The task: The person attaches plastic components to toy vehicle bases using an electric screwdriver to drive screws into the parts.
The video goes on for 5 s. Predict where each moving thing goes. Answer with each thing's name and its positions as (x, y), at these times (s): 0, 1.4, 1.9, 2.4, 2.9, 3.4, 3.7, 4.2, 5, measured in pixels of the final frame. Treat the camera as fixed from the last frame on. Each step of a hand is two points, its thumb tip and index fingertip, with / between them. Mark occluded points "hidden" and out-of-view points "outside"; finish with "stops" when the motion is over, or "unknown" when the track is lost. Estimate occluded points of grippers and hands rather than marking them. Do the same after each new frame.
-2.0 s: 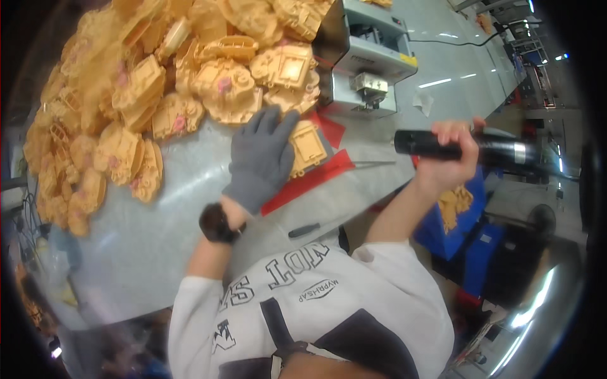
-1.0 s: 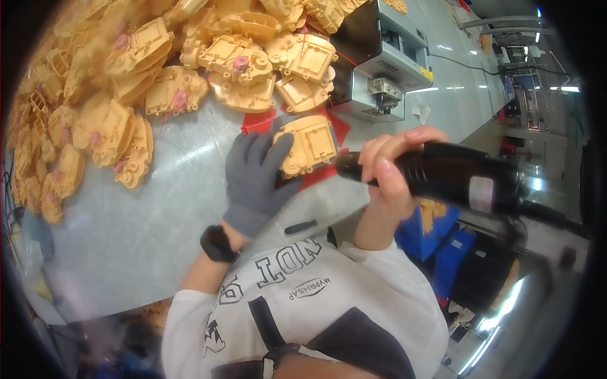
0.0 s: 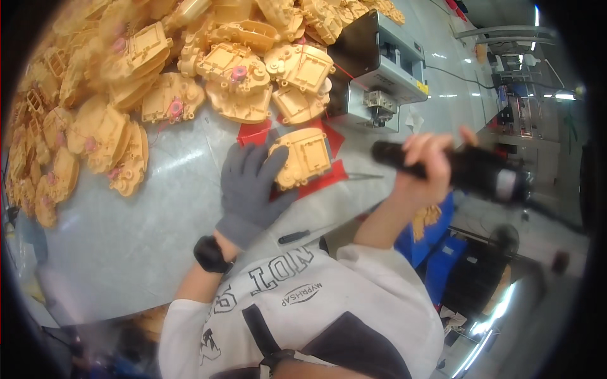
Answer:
black electric screwdriver: (451, 169) (388, 196) (384, 201) (476, 143) (433, 175) (396, 113) (391, 107) stops
left hand: (288, 193)/(280, 150) (293, 193)/(285, 149) (292, 193)/(291, 148) (293, 189)/(281, 152) (297, 185)/(275, 133) stops
right hand: (434, 150)/(467, 122) (331, 189)/(373, 154) (310, 202)/(349, 169) (463, 116)/(483, 110) (395, 171)/(431, 118) (348, 112)/(366, 66) (350, 103)/(369, 64) (356, 105)/(374, 63) (348, 105)/(367, 65)

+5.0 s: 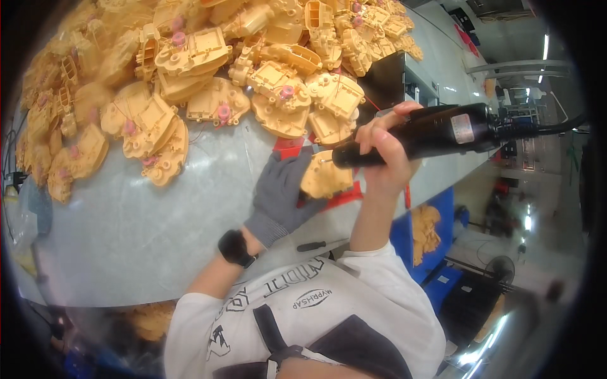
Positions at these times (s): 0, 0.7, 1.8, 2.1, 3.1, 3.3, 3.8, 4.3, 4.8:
black electric screwdriver: (415, 137) (415, 140) (403, 130) (409, 138) (453, 193) (461, 233) (455, 244) (449, 234) (447, 230)
yellow plastic toy vehicle base: (138, 118) (138, 118) (138, 118) (138, 118) (138, 118) (135, 107) (186, 134) (330, 161) (333, 177)
left hand: (321, 199)/(311, 149) (319, 199)/(312, 149) (318, 198)/(310, 148) (323, 200)/(312, 148) (125, 192)/(104, 182) (136, 125)/(119, 96) (185, 138)/(179, 106) (332, 168)/(327, 142) (328, 169)/(318, 145)
right hand: (380, 134)/(397, 104) (374, 136)/(392, 107) (348, 133)/(369, 114) (357, 136)/(379, 115) (466, 189)/(476, 174) (470, 219)/(486, 204) (458, 232)/(470, 225) (452, 223)/(465, 215) (448, 219)/(461, 210)

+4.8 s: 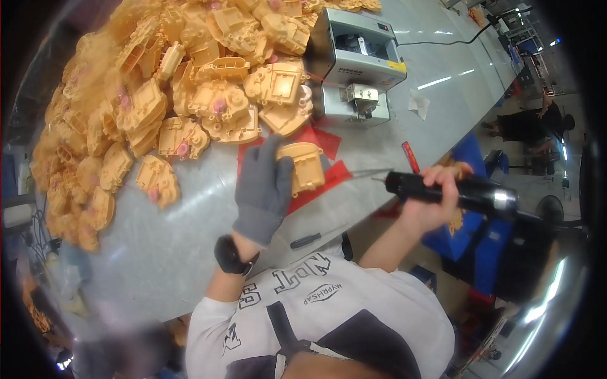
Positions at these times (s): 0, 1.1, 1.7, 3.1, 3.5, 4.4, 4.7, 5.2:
black electric screwdriver: (451, 192) (439, 180) (465, 180) (386, 158) (382, 160) (447, 99) (411, 113) (421, 77)
yellow plastic toy vehicle base: (299, 168) (290, 158) (297, 165) (290, 167) stops
left hand: (286, 162)/(273, 141) (282, 182)/(265, 149) (304, 197)/(277, 153) (294, 197)/(277, 160) (294, 193)/(266, 155) stops
right hand: (448, 177)/(465, 162) (426, 171)/(441, 150) (452, 159)/(473, 143) (324, 158)/(348, 128) (329, 160)/(353, 130) (416, 77)/(442, 61) (378, 100)/(397, 80) (392, 71)/(411, 56)

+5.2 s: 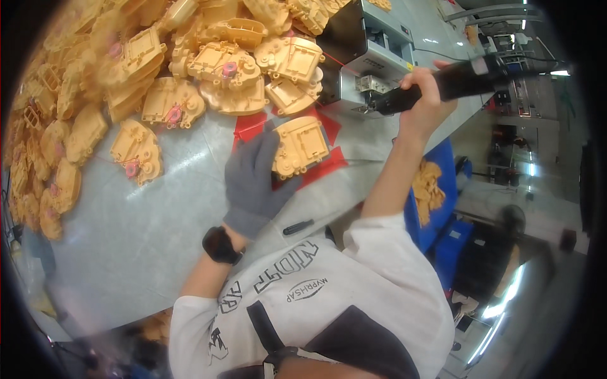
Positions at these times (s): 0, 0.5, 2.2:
black electric screwdriver: (442, 85) (404, 204) (295, 220)
yellow plastic toy vehicle base: (299, 147) (299, 146) (285, 161)
left hand: (292, 178)/(274, 135) (292, 178)/(275, 134) (299, 102)/(300, 92)
right hand: (419, 74)/(436, 65) (360, 205)/(399, 156) (252, 280)/(217, 198)

